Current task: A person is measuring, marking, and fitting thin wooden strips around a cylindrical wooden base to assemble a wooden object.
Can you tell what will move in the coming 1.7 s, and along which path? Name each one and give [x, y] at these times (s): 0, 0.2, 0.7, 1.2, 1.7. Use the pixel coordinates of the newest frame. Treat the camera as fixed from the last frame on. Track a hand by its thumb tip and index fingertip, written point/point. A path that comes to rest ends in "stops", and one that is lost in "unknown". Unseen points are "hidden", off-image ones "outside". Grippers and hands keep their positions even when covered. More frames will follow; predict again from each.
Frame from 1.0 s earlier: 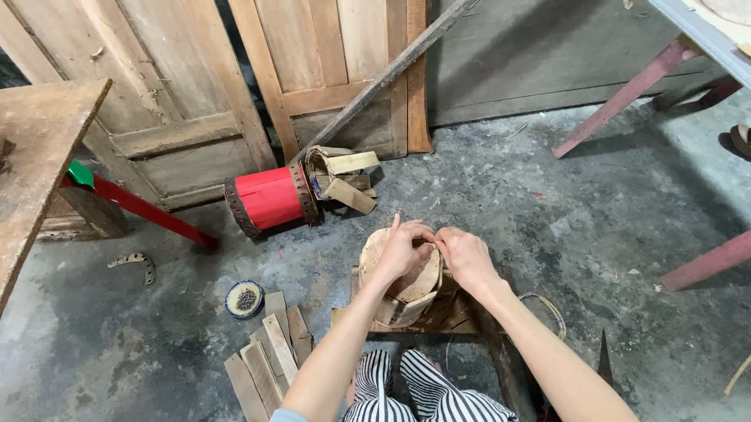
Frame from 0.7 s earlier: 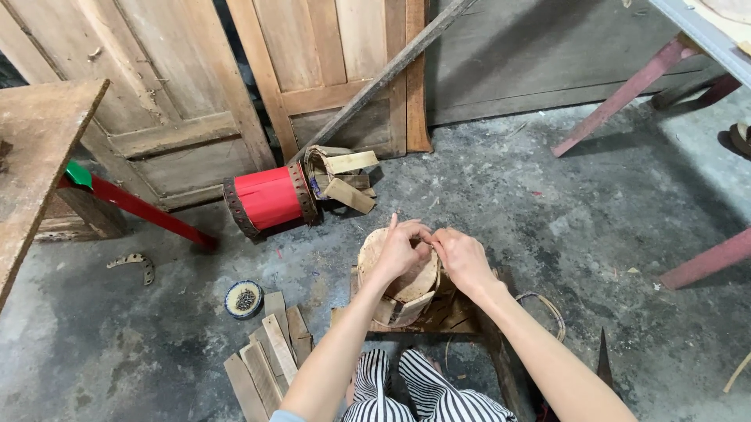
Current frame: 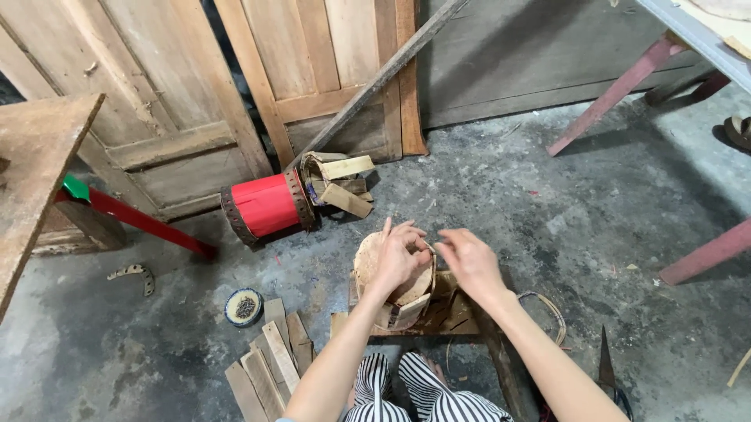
claw hammer with wooden handle: [498, 356] [498, 356] [497, 354] [506, 328] [473, 313]
right hand: [442, 248]/[443, 242] [477, 292]/[481, 291] [479, 335]/[490, 304] [477, 295]/[480, 292] [445, 283]/[450, 282]

